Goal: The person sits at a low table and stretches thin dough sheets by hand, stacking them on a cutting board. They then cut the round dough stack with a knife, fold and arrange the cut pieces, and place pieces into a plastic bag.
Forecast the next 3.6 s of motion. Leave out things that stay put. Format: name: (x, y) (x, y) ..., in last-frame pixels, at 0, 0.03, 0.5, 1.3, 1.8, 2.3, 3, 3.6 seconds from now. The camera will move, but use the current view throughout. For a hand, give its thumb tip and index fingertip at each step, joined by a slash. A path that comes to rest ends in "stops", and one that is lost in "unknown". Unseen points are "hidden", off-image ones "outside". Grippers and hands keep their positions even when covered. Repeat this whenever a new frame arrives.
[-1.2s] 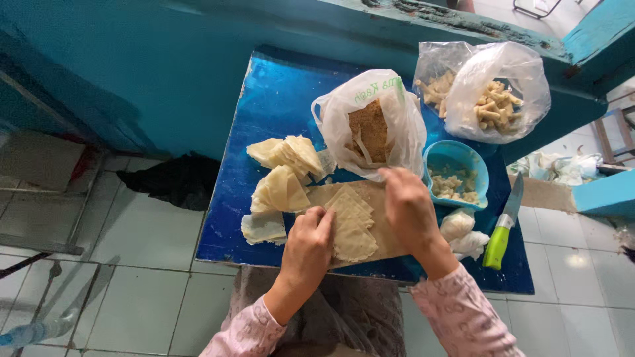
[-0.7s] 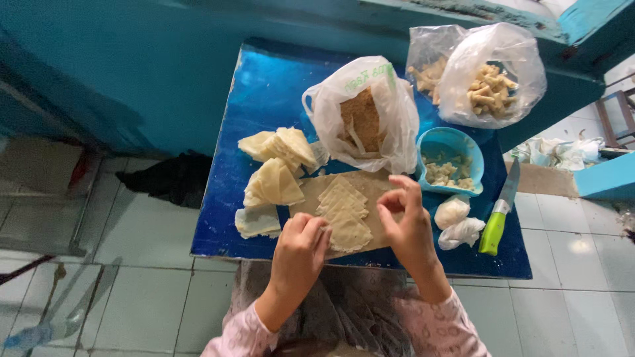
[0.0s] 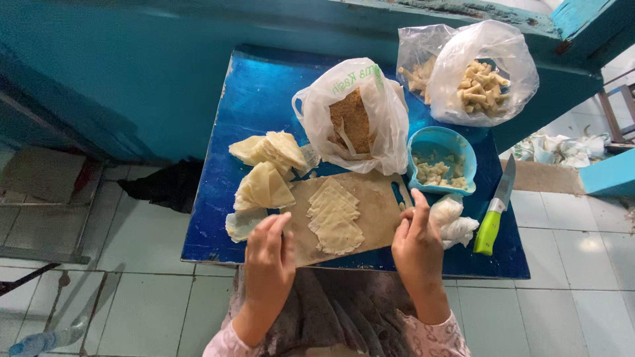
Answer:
thin triangular dough piece: (339, 236) (339, 236) (339, 236) (329, 218) (378, 213) (374, 226) stops
small plastic spoon: (347, 141) (347, 141) (347, 141) (347, 141) (347, 141) (346, 140) (350, 117) (359, 123)
left hand: (293, 237)/(289, 215) (297, 241)/(291, 219) (295, 239)/(291, 221) (320, 229)/(319, 209) (366, 219)/(367, 218) (354, 230)/(349, 228) (362, 231)/(361, 222) (358, 235)/(362, 213)
right hand: (403, 221)/(414, 190) (403, 223)/(414, 192) (378, 246)/(387, 216) (342, 219)/(344, 182) (392, 220)/(397, 183) (359, 146)/(361, 149) (363, 123)/(360, 114) (384, 120)/(380, 121)

